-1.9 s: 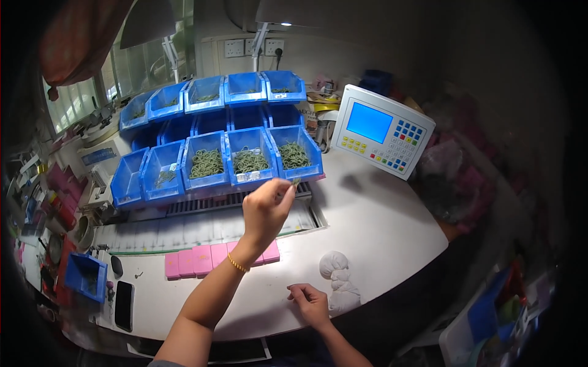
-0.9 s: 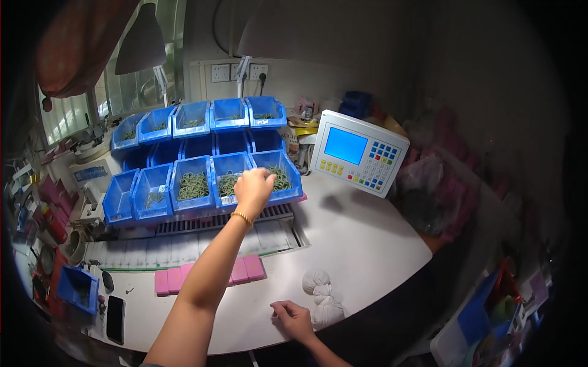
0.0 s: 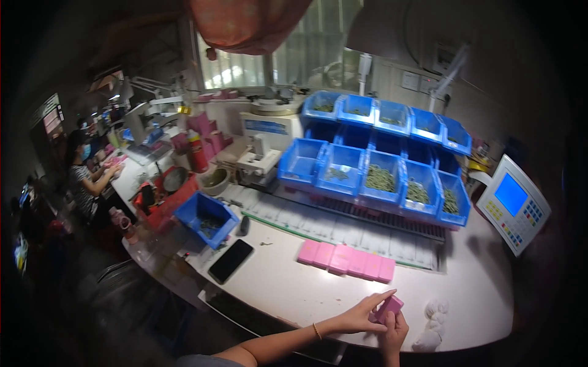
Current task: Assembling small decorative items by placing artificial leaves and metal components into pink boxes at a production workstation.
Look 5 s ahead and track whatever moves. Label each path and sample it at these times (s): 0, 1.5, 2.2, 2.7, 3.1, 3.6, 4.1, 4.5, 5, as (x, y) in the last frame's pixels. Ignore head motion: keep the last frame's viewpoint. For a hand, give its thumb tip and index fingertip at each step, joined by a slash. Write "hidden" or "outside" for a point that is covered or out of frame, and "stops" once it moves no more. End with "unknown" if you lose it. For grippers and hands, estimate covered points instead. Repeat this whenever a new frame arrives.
pink rubber mold: (390, 309) (375, 309) (391, 308) (391, 309) (388, 313) (372, 322) (353, 314) (355, 316) (339, 299)
green ring with stem: hidden (362, 311) hidden hidden (398, 298) stops
left hand: (387, 325)/(396, 294) (355, 318)/(359, 302) (382, 322)/(387, 307) (380, 321)/(386, 307) (373, 323)/(378, 303) (370, 322)/(371, 312) (343, 286)/(369, 292) (351, 288)/(374, 298) (333, 272)/(352, 285)
right hand: (391, 312)/(387, 305) (393, 312)/(396, 300) (386, 321)/(389, 312) (385, 322)/(389, 314) (401, 307)/(402, 301) (377, 323)/(376, 314) (359, 340)/(376, 324) (363, 338)/(377, 321) (436, 318)/(445, 296)

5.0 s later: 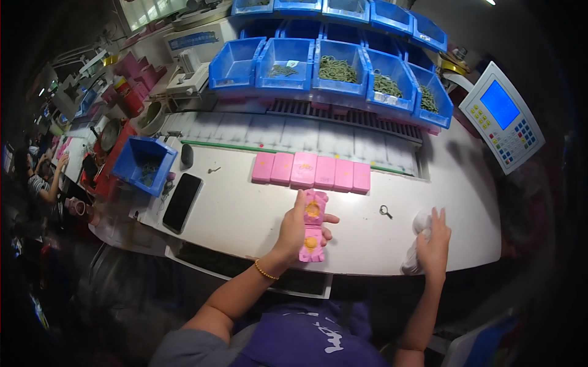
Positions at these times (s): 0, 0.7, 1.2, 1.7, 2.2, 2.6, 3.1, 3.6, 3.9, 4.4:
pink rubber mold: (313, 226) (336, 263) (342, 267) (355, 242) (371, 239) (386, 244) (377, 250) (332, 231) (334, 148) (239, 125)
knotted white cloth pouch: (419, 240) (354, 234) (361, 228) (356, 257) (433, 234) stops
left hand: (300, 190)/(326, 203) (323, 206)/(342, 225) (332, 216)/(348, 238) (335, 212)/(344, 223) (333, 213)/(355, 227) (358, 255)/(360, 241) (349, 259)/(351, 246) (317, 243)/(317, 223) (326, 153)/(314, 142) (307, 139)/(292, 118)
right hand: (427, 236)/(434, 211) (355, 257)/(352, 240) (364, 251)/(356, 234) (365, 282)/(356, 264) (346, 266)/(355, 242) (358, 257)/(366, 234) (355, 261)/(359, 243) (387, 224)/(392, 217) (388, 220)/(392, 219) (394, 219)/(396, 220)

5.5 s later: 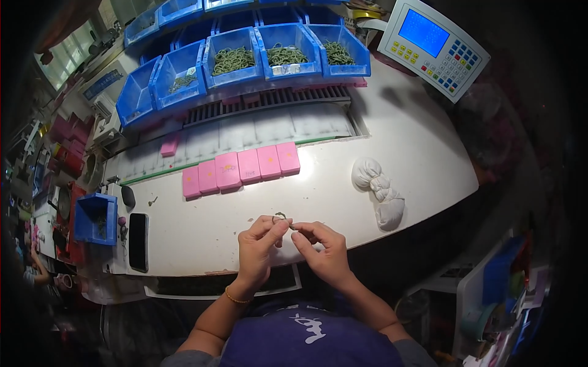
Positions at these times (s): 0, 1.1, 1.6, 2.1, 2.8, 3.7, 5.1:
green ring with stem: (282, 218) (295, 236) (300, 236) (297, 234) (299, 237) (297, 238) (296, 241)
left hand: (283, 224)/(287, 230) (291, 242)/(289, 235) (296, 243)/(294, 236) (291, 242)/(289, 233) (294, 245)/(292, 238) (293, 242)/(294, 241) (286, 244)/(287, 242)
right hand: (295, 237)/(293, 226) (301, 243)/(300, 233) (302, 239)/(302, 235) (304, 239)/(303, 233) (304, 242)/(304, 231) (308, 227)/(304, 222) (299, 242)/(299, 240)

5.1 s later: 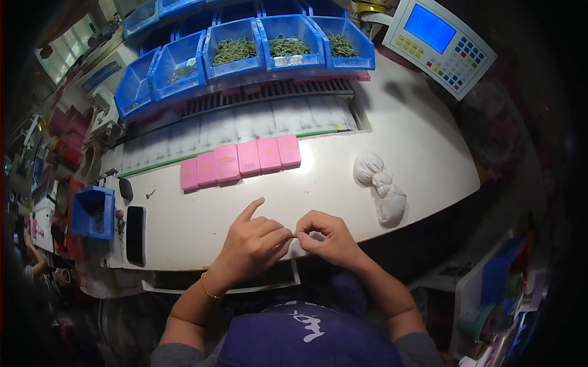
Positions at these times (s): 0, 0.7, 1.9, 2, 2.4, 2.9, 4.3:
green ring with stem: (295, 236) (280, 223) (288, 234) (288, 235) (287, 234) (291, 234) hidden
left hand: (284, 239)/(286, 237) (278, 228)/(276, 224) (287, 239)/(288, 230) (285, 238)/(286, 229) (283, 239)/(284, 230) (288, 237)/(288, 229) (202, 237)/(220, 232)
right hand: (298, 238)/(298, 235) (281, 278)/(277, 273) (298, 231)/(292, 236) (298, 231)/(292, 235) (298, 231)/(293, 236) (295, 229)/(288, 238) (428, 342)/(402, 338)

